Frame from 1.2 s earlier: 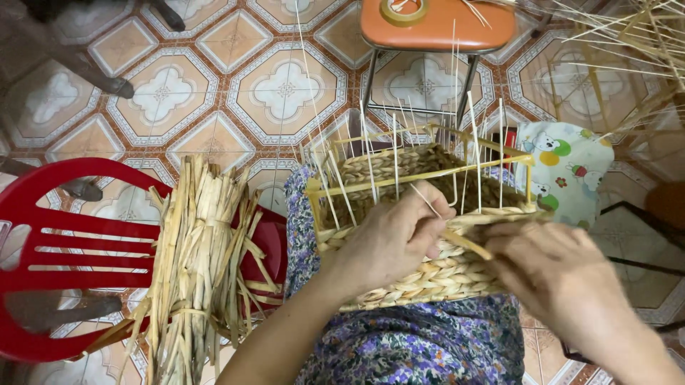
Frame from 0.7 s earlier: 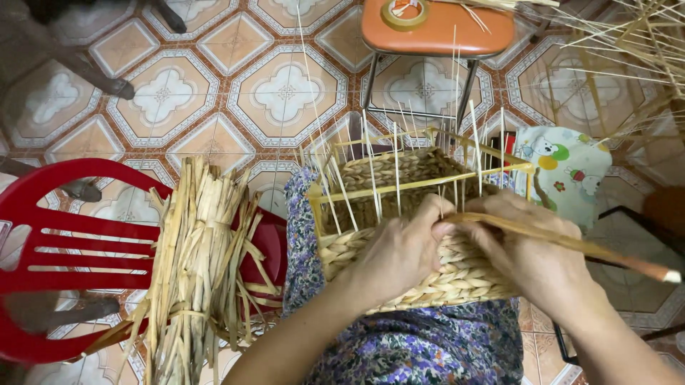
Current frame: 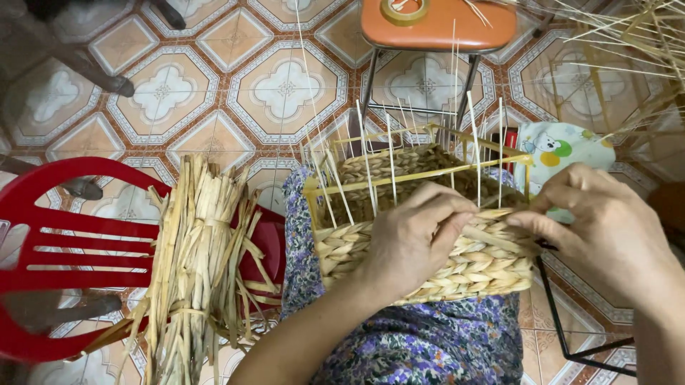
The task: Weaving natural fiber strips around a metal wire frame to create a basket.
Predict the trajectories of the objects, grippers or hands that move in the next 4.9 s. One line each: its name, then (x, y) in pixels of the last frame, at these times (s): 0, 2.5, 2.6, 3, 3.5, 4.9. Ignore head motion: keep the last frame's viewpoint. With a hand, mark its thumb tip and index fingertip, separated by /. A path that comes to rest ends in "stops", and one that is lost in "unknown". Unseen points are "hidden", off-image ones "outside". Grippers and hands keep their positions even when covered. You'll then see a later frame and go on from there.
woven basket with yellow wire frame: (420, 222) hidden (403, 222) (403, 222) (403, 222) (412, 222)
short brownish fiber strip: (498, 217) (368, 307) (368, 307) (368, 307) (368, 307) (542, 232)
long golden fiber strip: hidden (252, 153) (371, 184) (470, 225) (606, 318) (627, 320)
left hand: (471, 220)/(471, 214) (188, 275)/(219, 279) (231, 302)/(262, 310) (362, 315)/(379, 328) (398, 276)/(408, 271) (458, 226)/(448, 223)

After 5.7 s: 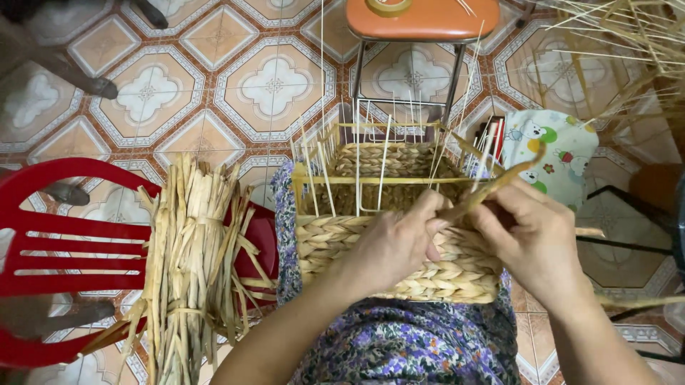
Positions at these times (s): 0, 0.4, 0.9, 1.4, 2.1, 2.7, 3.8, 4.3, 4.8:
short brownish fiber strip: (498, 184) (455, 199) (558, 168) (520, 224) (504, 231) hidden (510, 272) (510, 272) (498, 254)
long golden fiber strip: (615, 302) (615, 302) (513, 282) (513, 282) (487, 258) (583, 222) (570, 247) (525, 234) (506, 225)
left hand: (438, 222)/(436, 217) (458, 215)/(452, 224) (476, 234)/(478, 229) (458, 228)/(454, 184) (469, 215)/(470, 225) (460, 225)/(456, 221) (472, 219)/(472, 218) (494, 223)/(499, 224) (476, 228)/(476, 194)
right hand: (477, 211)/(480, 198) (535, 235)/(520, 212) (510, 235)/(512, 227) (540, 289)/(552, 273) (501, 288)/(512, 268) (491, 226)/(496, 213) (545, 258)/(533, 257) (545, 251)/(550, 228) (495, 278)/(523, 242)

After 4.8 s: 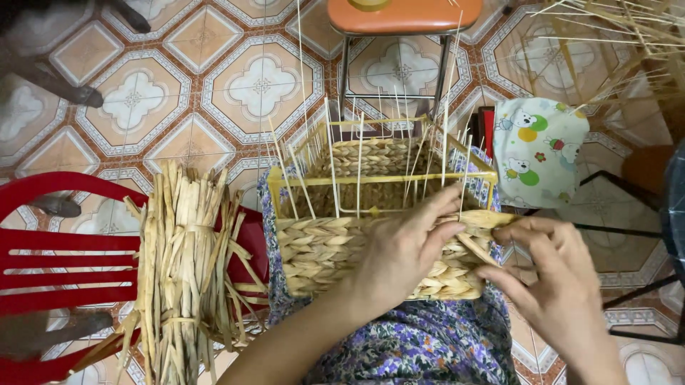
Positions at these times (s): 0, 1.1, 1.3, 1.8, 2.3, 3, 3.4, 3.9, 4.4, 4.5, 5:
short brownish fiber strip: (479, 251) (542, 170) (540, 179) (489, 196) (524, 222) (597, 277) (481, 227) (478, 237) (470, 236) (472, 235) (477, 241)
long golden fiber strip: (490, 219) hidden hidden (509, 258) (508, 272) (509, 275) (497, 232) (498, 198) (492, 145) (485, 144) (484, 166)
left hand: (460, 224)/(458, 190) (488, 241)/(473, 228) (486, 222)/(471, 214) (476, 218)/(470, 222) (478, 254)/(505, 225) (501, 252)/(503, 211) (493, 221)/(492, 206) (487, 221)/(490, 209) (486, 226)/(477, 190) (468, 227)/(476, 186) (469, 206)/(463, 191)
right hand: (482, 273)/(509, 235) (484, 212)/(498, 203) (488, 207)/(498, 202) (503, 204)/(511, 195) (500, 207)/(494, 200) (564, 244)/(571, 243) (497, 255)/(496, 242) (491, 206)/(495, 190) (491, 208)/(507, 178) (493, 210)/(500, 182) (479, 225)/(470, 203)

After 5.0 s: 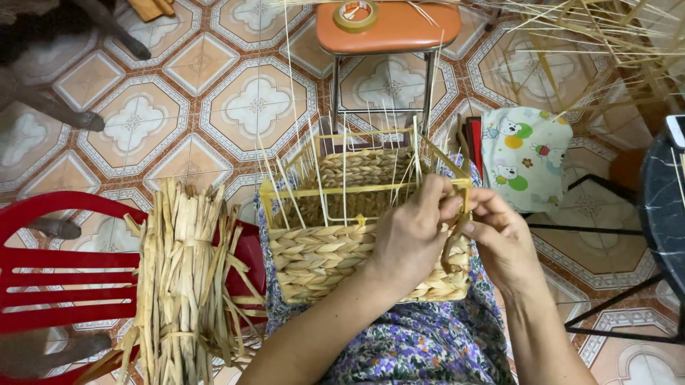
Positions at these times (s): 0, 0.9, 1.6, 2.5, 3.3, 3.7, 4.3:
short brownish fiber strip: (454, 241) (479, 245) (489, 275) (468, 212) (465, 266) (438, 222) hidden
long golden fiber strip: (464, 171) (460, 148) (458, 196) (369, 256) (310, 291) (307, 293) (402, 231)
left hand: (452, 210)/(445, 195) (441, 231)/(461, 195) (414, 259)/(409, 242) (330, 293)/(330, 269) (444, 265)/(453, 253) (417, 234)/(418, 217) (371, 247)/(378, 223)
right hand: (464, 228)/(455, 207) (475, 220)/(484, 203) (471, 223)/(480, 206) (463, 215)/(458, 205) (459, 215)/(455, 204) (448, 232)/(447, 218) (438, 248)/(436, 209)

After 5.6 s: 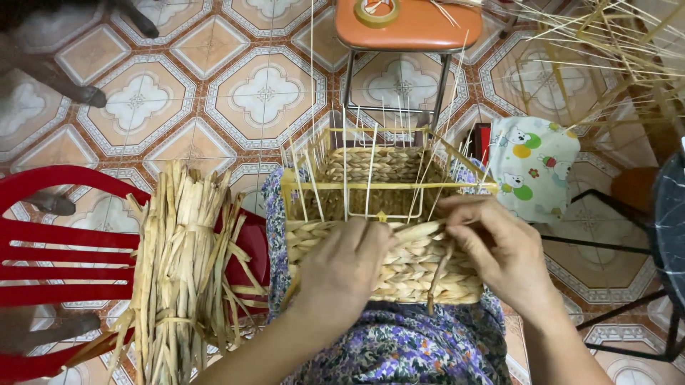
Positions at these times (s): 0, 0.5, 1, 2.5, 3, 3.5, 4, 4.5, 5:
woven basket with yellow wire frame: (385, 219) (389, 219) (387, 223) (399, 230) (432, 222) (449, 218) (401, 224) stops
long golden fiber strip: (407, 234) (317, 269) (417, 211) (329, 307) (293, 326) (293, 326) (293, 326) (365, 289) (422, 259)
long tapered tan fiber strip: hidden hidden hidden hidden hidden (154, 276) (297, 294) (307, 284) (307, 267)
left hand: (391, 244)/(379, 238) (427, 242)/(427, 227) (404, 210)/(426, 203) (249, 222)/(250, 209) (156, 265)/(157, 258) (166, 251)/(164, 251) (255, 321)/(266, 302) (416, 310)/(416, 258) (435, 245)/(433, 225)
right hand: (446, 233)/(445, 217) (485, 213)/(487, 201) (436, 222)/(439, 208) (449, 228)/(457, 203) unknown

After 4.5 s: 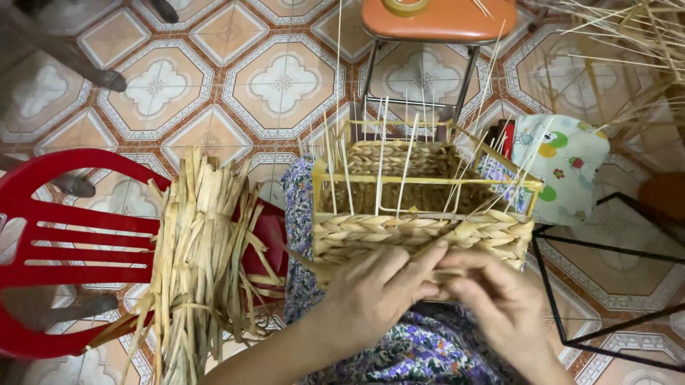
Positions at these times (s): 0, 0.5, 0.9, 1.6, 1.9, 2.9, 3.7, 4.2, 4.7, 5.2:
long golden fiber strip: (390, 273) (447, 247) (446, 244) (456, 233) (440, 226) (342, 205) (370, 180) (401, 246) (312, 234) (298, 224)
long tapered tan fiber strip: (326, 269) (327, 252) (330, 252) (327, 251) (302, 256) (307, 274) (305, 278) (292, 253) (426, 223) (299, 241)
left hand: (436, 299)/(438, 246) (457, 236)/(456, 215) (454, 223)/(445, 210) (455, 269)/(450, 211) (396, 238)/(422, 213) (431, 246)/(434, 217) (417, 200)/(425, 206) (396, 233)/(379, 221) (404, 249)/(409, 222) (415, 269)/(398, 247)
right hand: (454, 282)/(447, 263) (483, 233)/(492, 226) (471, 220)/(478, 212) (466, 210)/(471, 204) (476, 226)/(479, 215) (453, 216)/(463, 207) (468, 210)/(473, 203) (444, 214)/(449, 208) (479, 216)/(481, 210) (427, 223)/(429, 203)

